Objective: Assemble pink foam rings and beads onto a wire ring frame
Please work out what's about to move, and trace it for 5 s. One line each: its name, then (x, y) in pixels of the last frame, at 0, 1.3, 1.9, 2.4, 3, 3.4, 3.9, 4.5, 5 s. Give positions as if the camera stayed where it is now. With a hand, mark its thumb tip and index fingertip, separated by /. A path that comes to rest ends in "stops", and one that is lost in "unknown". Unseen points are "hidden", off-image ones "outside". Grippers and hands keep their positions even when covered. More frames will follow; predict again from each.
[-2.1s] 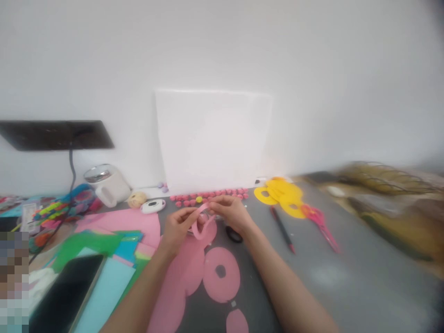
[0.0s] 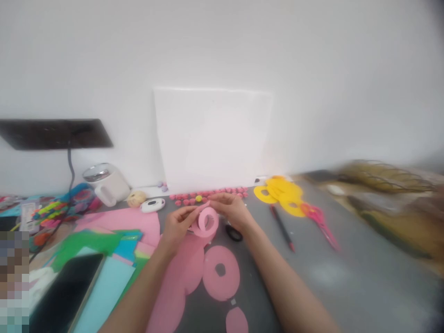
pink spiral-cut strip: (206, 222) (207, 221) (207, 220) (207, 221) (202, 220) stops
left hand: (200, 211)/(202, 209) (200, 211)/(201, 209) (200, 211)/(201, 208) (201, 212)/(201, 210) (199, 211)/(199, 204) (203, 218)/(202, 211) (207, 223)/(204, 213) (203, 220)/(200, 206) (204, 219)/(202, 208)

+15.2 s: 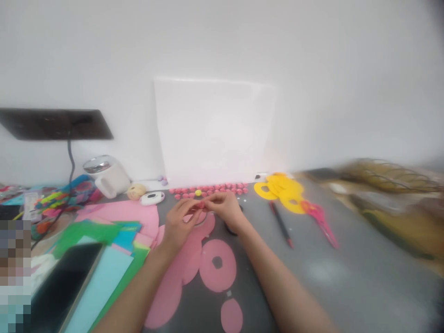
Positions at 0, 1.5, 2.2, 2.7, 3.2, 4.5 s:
pink spiral-cut strip: (201, 204) (197, 202) (194, 205) (187, 201) (187, 202) (186, 196)
thin white tape ring: (198, 216) (198, 216) (198, 216) (194, 218) (193, 217) (192, 201)
left hand: (200, 210)/(202, 205) (198, 205)/(197, 197) (196, 209)/(199, 204) (190, 204)/(191, 199) (191, 204)/(191, 199) (187, 200)/(186, 196)
right hand: (204, 204)/(201, 204) (201, 204)/(199, 207) (222, 206)/(216, 204) (202, 217)/(204, 215) (201, 218)/(199, 214) (236, 226)/(229, 217)

